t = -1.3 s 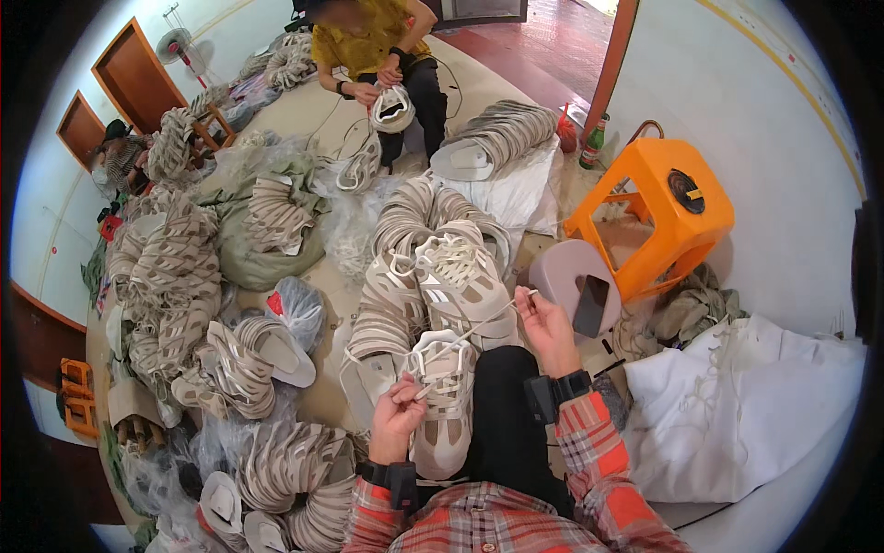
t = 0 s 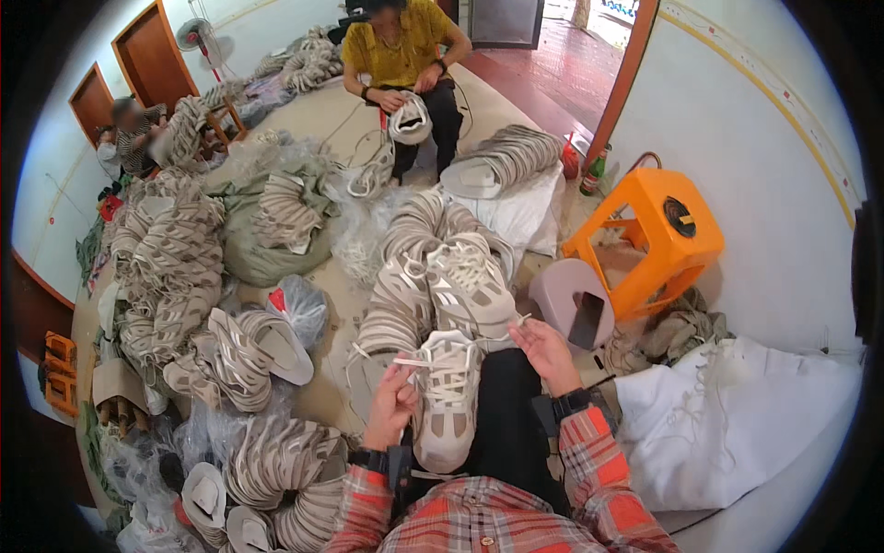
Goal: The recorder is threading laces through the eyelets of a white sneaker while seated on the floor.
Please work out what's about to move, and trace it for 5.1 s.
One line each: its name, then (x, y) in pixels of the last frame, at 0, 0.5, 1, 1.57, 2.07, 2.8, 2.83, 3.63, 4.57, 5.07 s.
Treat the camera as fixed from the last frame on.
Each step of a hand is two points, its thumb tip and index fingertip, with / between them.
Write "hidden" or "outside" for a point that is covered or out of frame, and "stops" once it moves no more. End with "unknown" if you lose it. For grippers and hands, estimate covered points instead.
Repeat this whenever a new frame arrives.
flat cream shoelace: (449, 369) (449, 375) (430, 378) (369, 414) (379, 445) (440, 394) (441, 393) (437, 398) (451, 375) (488, 391)
left hand: (400, 374)/(402, 362) (421, 405)/(418, 400) (411, 393)/(409, 389) (200, 461)/(198, 459) (149, 489)/(145, 486) (420, 402)/(420, 404) (422, 403)/(421, 404) (432, 401)/(427, 412) (444, 412)/(438, 401) (409, 406)/(411, 415)
right hand: (526, 328)/(523, 325) (526, 353)/(523, 350) (437, 393)/(432, 386) (430, 387)/(435, 394) (420, 417)/(425, 422) (452, 399)/(445, 394) (451, 401)/(444, 397) (450, 412)/(437, 401) (517, 320)/(518, 323) (707, 312)/(705, 307)

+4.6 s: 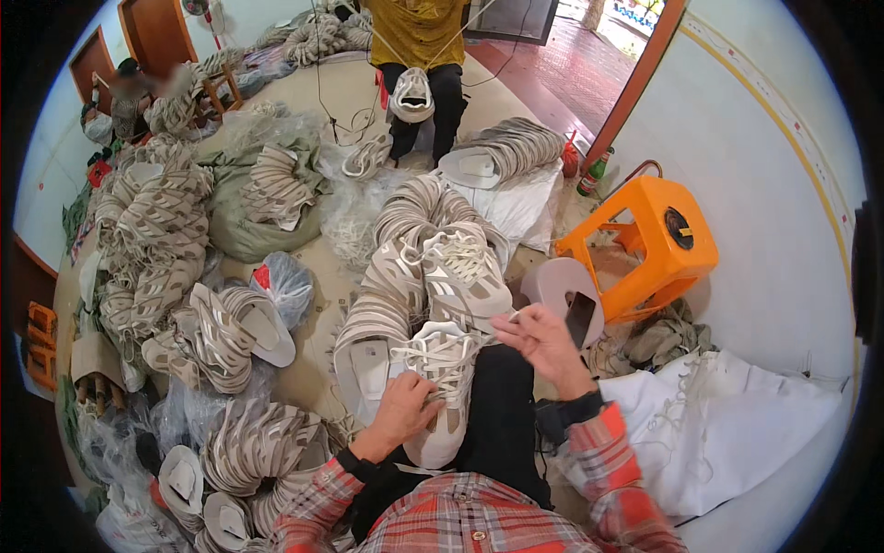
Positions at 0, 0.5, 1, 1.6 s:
flat cream shoelace: (450, 366) (484, 384) (476, 385) (446, 377)
left hand: (438, 404)/(433, 392) (404, 396)/(404, 405) (429, 391)/(426, 382) (429, 406)/(429, 396)
right hand: (524, 314)/(524, 318) (703, 324)/(702, 319) (629, 345)/(625, 333) (455, 398)/(442, 384)

